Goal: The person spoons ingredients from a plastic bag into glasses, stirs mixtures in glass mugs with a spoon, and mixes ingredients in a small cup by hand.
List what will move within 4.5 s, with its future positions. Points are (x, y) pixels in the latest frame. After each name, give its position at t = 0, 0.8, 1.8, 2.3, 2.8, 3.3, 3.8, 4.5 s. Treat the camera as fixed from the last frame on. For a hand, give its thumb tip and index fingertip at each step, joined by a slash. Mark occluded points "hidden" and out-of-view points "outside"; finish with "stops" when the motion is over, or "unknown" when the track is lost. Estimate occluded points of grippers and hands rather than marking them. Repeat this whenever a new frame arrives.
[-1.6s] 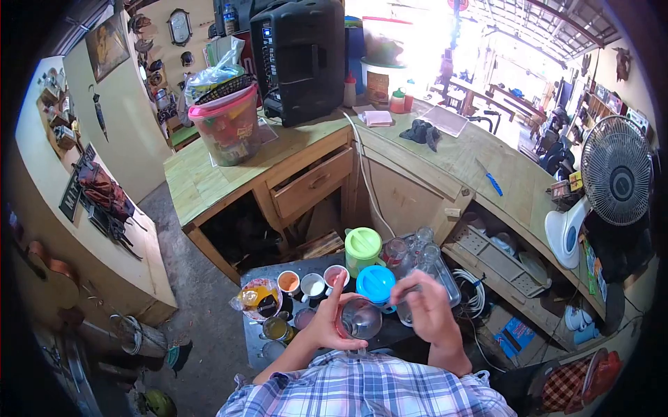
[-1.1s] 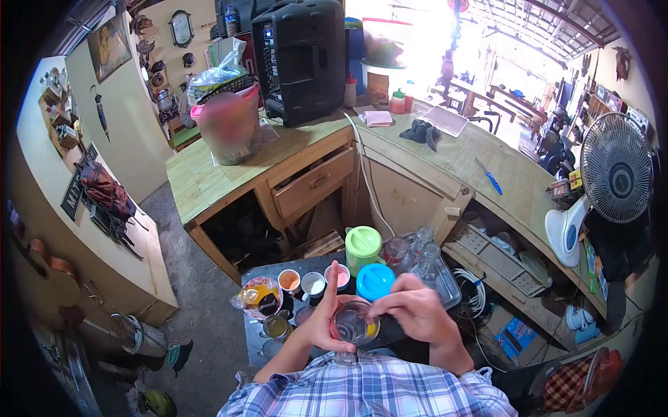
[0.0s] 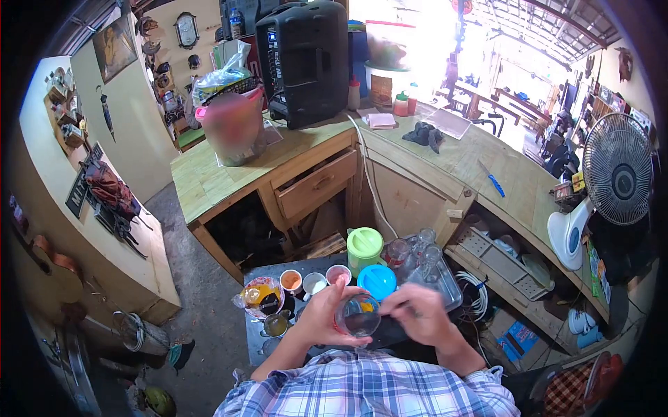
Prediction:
clear glass mug with yellow print: (359, 316) (351, 303) (350, 308) (348, 321) (343, 329) (345, 327) (342, 328) (346, 324)
metal spoon: (376, 312) (382, 307) (360, 301) (372, 316) hidden hidden hidden (373, 316)
left hand: (368, 341)/(340, 276) (373, 324)/(316, 283) (367, 331)/(326, 271) (348, 351)/(331, 256) (338, 357)/(338, 260) (333, 356)/(344, 263) (332, 358)/(341, 263) (336, 353)/(340, 261)
right hand: (390, 309)/(389, 307) (399, 300)/(393, 299) (373, 302)/(375, 305) (383, 338)/(390, 328) (358, 352)/(363, 333) (373, 349)/(379, 330) (362, 350)/(368, 332) (382, 334)/(387, 319)

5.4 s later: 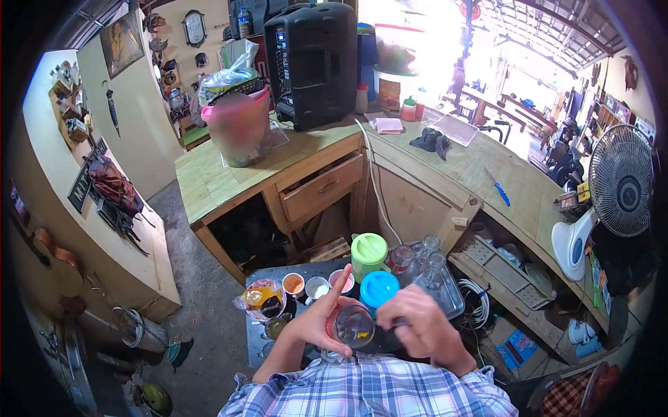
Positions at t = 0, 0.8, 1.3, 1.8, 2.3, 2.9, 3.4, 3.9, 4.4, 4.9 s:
clear glass mug with yellow print: (353, 326) (357, 310) (353, 302) (356, 301) (329, 326) (317, 327) (321, 324) (335, 310) (345, 306) (365, 319)
metal spoon: (395, 324) (369, 307) (385, 305) (369, 305) hidden hidden (348, 281) (356, 295) (362, 306) (378, 313)
left hand: (350, 356)/(344, 268) (371, 334)/(343, 272) (376, 320)/(327, 281) (373, 325)/(325, 267) (305, 323)/(339, 251) (283, 285)/(338, 291) (292, 293)/(352, 263) (349, 327)/(302, 248) (362, 325)/(319, 276) (380, 334)/(342, 285)
right hand: (390, 328)/(388, 322) (386, 301)/(375, 306) (407, 295)/(398, 289) (375, 305)/(382, 299) (352, 302)/(345, 300) (332, 294)/(327, 294) (357, 239)/(349, 249) (355, 292)/(349, 293) (372, 298)/(365, 299) (389, 299)/(378, 306)

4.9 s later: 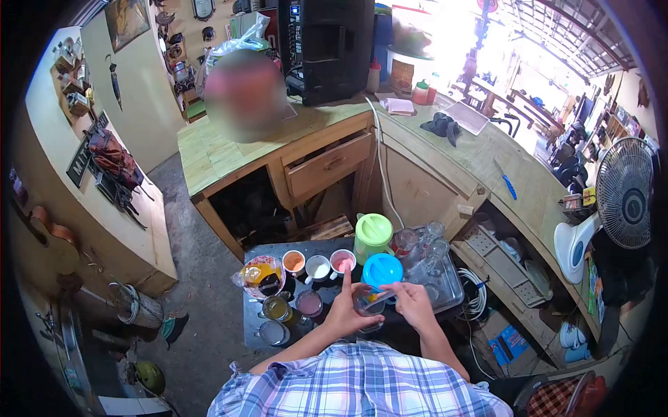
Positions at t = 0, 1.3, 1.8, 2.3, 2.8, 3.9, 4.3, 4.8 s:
clear glass mug with yellow print: (367, 302) (349, 308) stops
metal spoon: (382, 297) (383, 288) (392, 292) (397, 291) (385, 287) (395, 291) (375, 281) (350, 286)
white cup of orange powder: (294, 262) (294, 262) (298, 261) (295, 255) (286, 248) (298, 256) (299, 249) (337, 276)
left hand: (383, 319)/(347, 266) (360, 314)/(344, 273) (302, 275)/(301, 242) (299, 269)/(290, 247) (298, 260)/(275, 231) (300, 270)/(297, 247) (310, 262)/(269, 231) (344, 297)/(308, 285)
right hand: (395, 283)/(383, 290) (416, 280)/(408, 284) (419, 286)/(414, 291) (422, 292)/(418, 293) (410, 287)/(405, 289) (423, 293)/(418, 293) (416, 277)/(407, 276) (370, 304)/(367, 303)

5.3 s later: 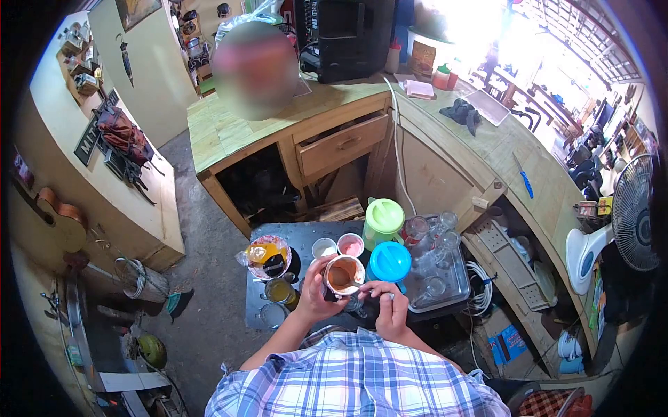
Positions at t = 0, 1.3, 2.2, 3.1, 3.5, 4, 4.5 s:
metal spoon: (359, 286) (362, 305) (349, 288) (364, 303) (361, 307) (383, 302) (391, 291)
white cup of orange powder: (343, 275) (307, 262) (332, 278) (291, 258) (290, 247) (306, 240) (307, 245)
left hand: (348, 293)/(321, 274) (319, 280)/(279, 251) (341, 296)/(310, 274) (304, 269)/(261, 237) (300, 255)/(271, 224) (309, 250)/(304, 221) (308, 262)/(304, 229)
right hand: (383, 293)/(372, 295) (376, 312)/(372, 311) (373, 295)/(364, 295) (385, 307)/(380, 307) (374, 316)/(372, 315) (399, 310)/(393, 310) (417, 301)/(408, 300)

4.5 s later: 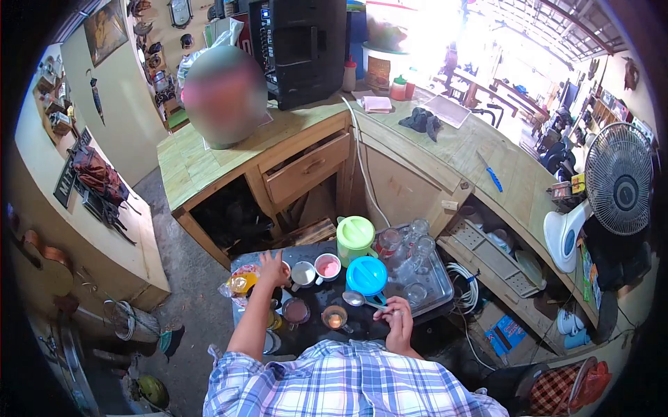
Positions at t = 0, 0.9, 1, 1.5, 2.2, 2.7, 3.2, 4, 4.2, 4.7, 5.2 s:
metal spoon: (368, 303) (306, 297) (295, 297) (298, 296) (293, 299) (293, 301) (292, 301) (296, 301) (301, 304) (314, 302) (351, 313)
blue lidded plastic pitcher: (366, 279) (366, 279) (366, 279) (369, 297) (358, 325) (357, 326) (358, 325) (369, 306) (371, 288) (371, 280) (371, 280)
left hand: (287, 287)/(279, 255) (306, 287)/(325, 285) (298, 289)/(316, 285) (297, 289)/(316, 287) (292, 291)/(310, 290) (293, 293)/(311, 292) (292, 294)/(310, 292) (298, 295)/(315, 294) (301, 296)/(320, 296) (318, 299)/(337, 298) (325, 332)/(315, 318)
right hand: (396, 310)/(387, 310) (363, 296)/(383, 277) (384, 281)/(407, 267) (375, 303)/(388, 291) (360, 336)/(372, 303) (351, 332)/(367, 302) (353, 330)/(369, 299) (375, 306)/(384, 288) (380, 295)/(395, 284) (330, 327)/(328, 333) (367, 319)/(364, 314)

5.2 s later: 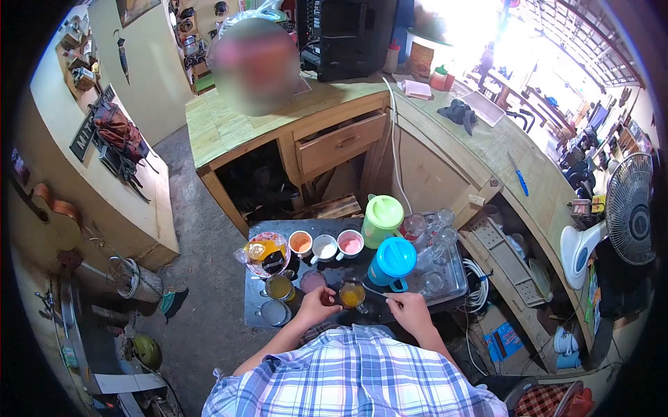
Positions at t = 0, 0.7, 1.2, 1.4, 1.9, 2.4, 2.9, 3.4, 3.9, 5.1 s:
metal spoon: (374, 292) (355, 297) (351, 299) (353, 300) hidden hidden hidden hidden hidden hidden
left hand: (342, 309)/(333, 293) (347, 316)/(339, 298) (349, 317)/(340, 299) (347, 317)/(338, 298) (357, 316)/(347, 287) (365, 313)/(361, 290) stops
right hand: (389, 300)/(386, 294) (357, 300)/(358, 297) (356, 299)/(357, 297) (356, 299)/(357, 297) (356, 299)/(357, 296) (363, 297)/(364, 294) stops

